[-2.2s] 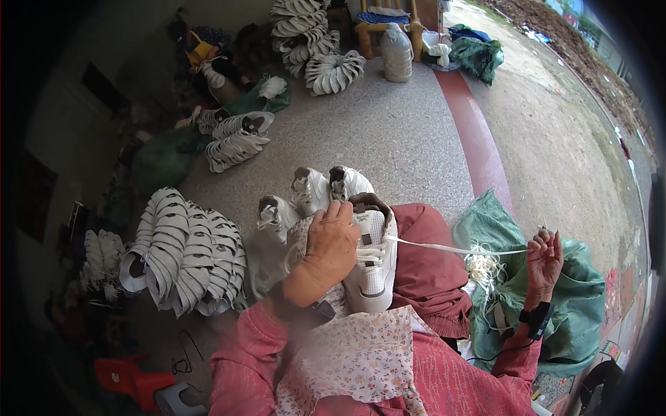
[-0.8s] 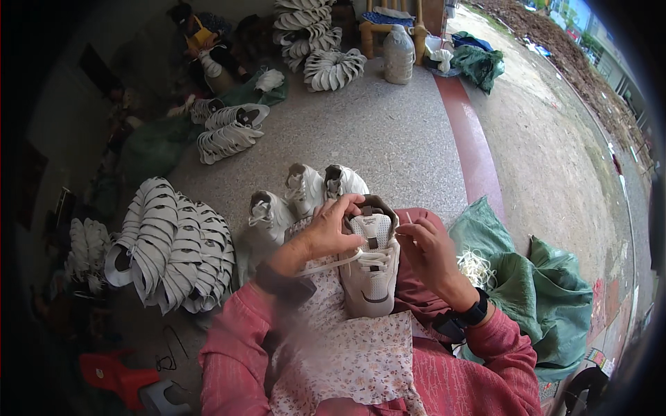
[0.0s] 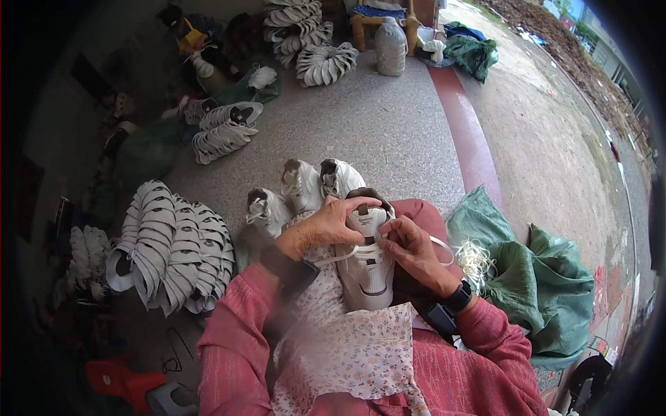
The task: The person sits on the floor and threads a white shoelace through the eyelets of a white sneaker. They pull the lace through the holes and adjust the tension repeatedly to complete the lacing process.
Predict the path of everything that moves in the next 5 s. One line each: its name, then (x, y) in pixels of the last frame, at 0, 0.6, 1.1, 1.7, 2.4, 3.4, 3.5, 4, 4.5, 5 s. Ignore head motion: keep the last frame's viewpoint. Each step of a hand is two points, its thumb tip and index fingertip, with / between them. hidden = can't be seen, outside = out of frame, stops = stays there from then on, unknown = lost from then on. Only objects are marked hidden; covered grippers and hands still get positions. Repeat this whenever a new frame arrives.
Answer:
white flat shoelace: (373, 248) (370, 245) (368, 245) (390, 237) (380, 241) (371, 244) (371, 244) (371, 244) (370, 242) (360, 237)
left hand: (358, 241)/(377, 207) (361, 245)/(377, 203) (365, 232)/(377, 206) (367, 236)/(373, 211) (368, 242)/(375, 210) (364, 241)/(375, 212) (363, 241)/(375, 212) (361, 239)/(372, 200) (359, 241)/(354, 234) (163, 235)/(161, 236)
right hand: (381, 245)/(383, 232) (383, 242)/(383, 231) (400, 223)/(401, 220) (498, 199)/(494, 193) (388, 244)/(388, 239) (386, 239)/(382, 231) (387, 238)/(384, 231) (383, 238)/(381, 230) (380, 236)/(382, 226) (420, 225)/(416, 219)

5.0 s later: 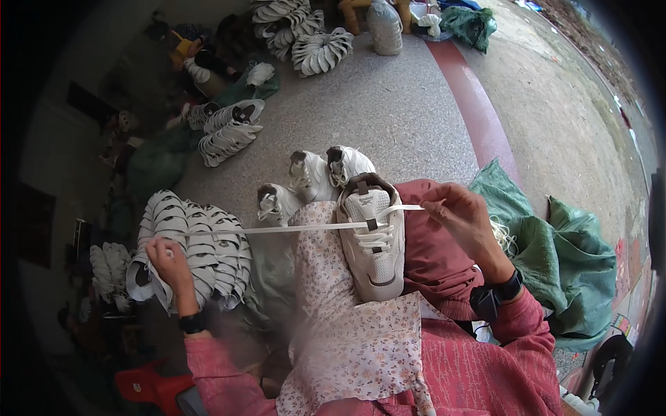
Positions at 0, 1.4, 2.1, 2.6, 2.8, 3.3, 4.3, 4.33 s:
white flat shoelace: (366, 226) (378, 235) (382, 231) (376, 227) (378, 227) (373, 226) (386, 227) (386, 227)
left hand: (175, 242)/(173, 243) (355, 243)/(365, 228) (367, 233)/(360, 233) (355, 220)/(345, 233) (341, 229)/(335, 246) (270, 264)/(266, 273) (388, 218)/(387, 214) (388, 219)/(388, 215)
right hand: (427, 209)/(424, 203) (388, 222)/(391, 218) (414, 230)/(411, 235) (428, 194)/(422, 204) (454, 197)/(448, 201) (547, 221)/(543, 214) (412, 218)/(407, 217) (412, 219)/(408, 217)

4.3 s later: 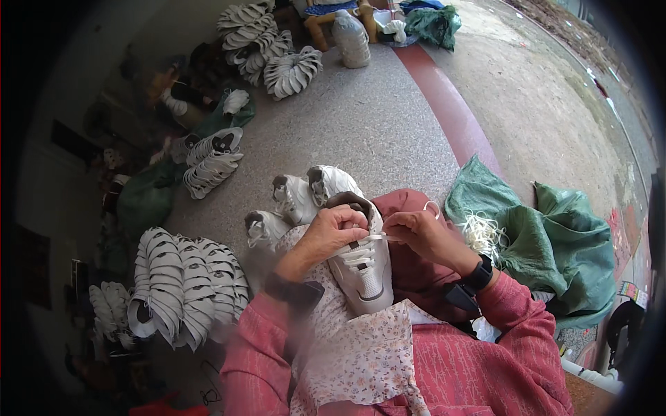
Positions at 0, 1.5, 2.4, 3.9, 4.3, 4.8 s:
white flat shoelace: (366, 242) (356, 239) (354, 240) (358, 243) (347, 239) (351, 241)
left hand: (367, 234)/(366, 230) (305, 206)/(301, 210) (339, 235)/(336, 218) (354, 232)/(342, 229) (332, 207)/(326, 222) (344, 231)/(348, 244)
right hand: (390, 231)/(386, 230) (382, 227)/(370, 213) (381, 232)/(376, 226) (382, 238)/(384, 227) (393, 235)/(392, 226) (372, 226)/(369, 217)

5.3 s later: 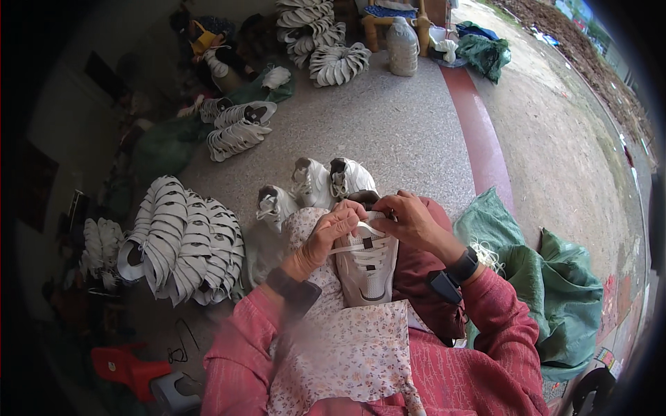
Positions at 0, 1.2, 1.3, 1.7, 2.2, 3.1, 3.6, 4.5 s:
white flat shoelace: (366, 237) (357, 244) (361, 240) (361, 244) (364, 245) (350, 242) (351, 248) (361, 247)
left hand: (354, 214)/(363, 226) (316, 257)/(343, 266) (317, 257)/(344, 262) (251, 226)/(259, 220) (191, 247)/(197, 237) (338, 241)/(340, 239) (344, 244)/(343, 245) (348, 250)/(355, 237)
right hand: (377, 222)/(379, 212) (391, 231)/(391, 232) (440, 229)/(440, 234) (588, 251)/(581, 259) (452, 245)/(451, 250) (359, 244)/(360, 246) (360, 249)/(360, 246) (370, 233)/(368, 229)

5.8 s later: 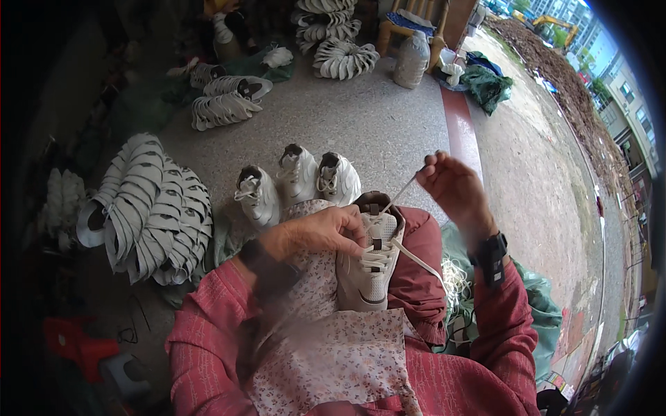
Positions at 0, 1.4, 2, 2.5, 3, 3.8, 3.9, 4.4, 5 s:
white flat shoelace: (379, 243) (378, 236) (371, 238) (382, 240) (379, 243) (391, 239) (392, 236) (374, 231) (379, 242)
left hand: (364, 258)/(360, 250) (239, 193)/(256, 192) (255, 213)/(266, 218) (384, 229)/(389, 222) (383, 233)/(388, 229) (379, 219)/(383, 217) (376, 216)/(379, 215) (265, 183)/(263, 184) (363, 246)/(364, 238)
right hand: (449, 155)/(444, 157) (499, 204)/(491, 194) (482, 218)/(475, 213) (405, 239)/(399, 240) (398, 236)/(393, 239) (442, 222)/(430, 228) (449, 223)/(434, 226) (412, 247)/(406, 238) (404, 234)/(404, 243)

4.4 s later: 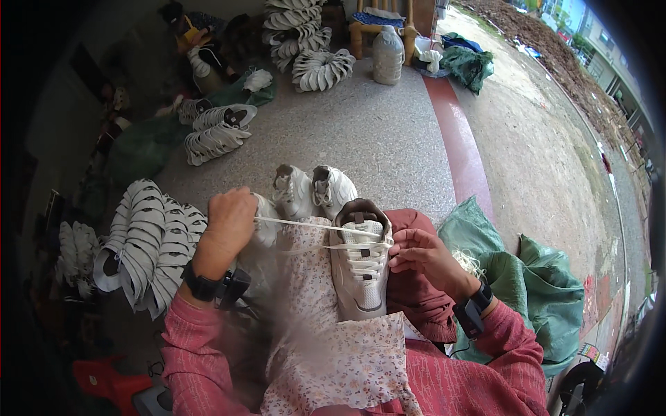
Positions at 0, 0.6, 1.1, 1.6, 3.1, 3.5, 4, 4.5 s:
white flat shoelace: (360, 240) (367, 250) (366, 247) (374, 249) (375, 254) (374, 253) (370, 250) (368, 247)
left hand: (250, 212)/(249, 214) (350, 257)/(349, 249) (354, 246)/(355, 239) (376, 250)/(370, 245) (385, 267)/(376, 262) (380, 239)/(379, 233) (363, 233)/(356, 237) (360, 230)/(368, 224)
right hand: (402, 249)/(396, 241) (391, 238)/(394, 246) (407, 229)/(400, 235) (414, 227)/(403, 237) (397, 251)/(399, 244) (404, 241)/(401, 241) (396, 244)/(400, 247) (396, 245)/(390, 235)

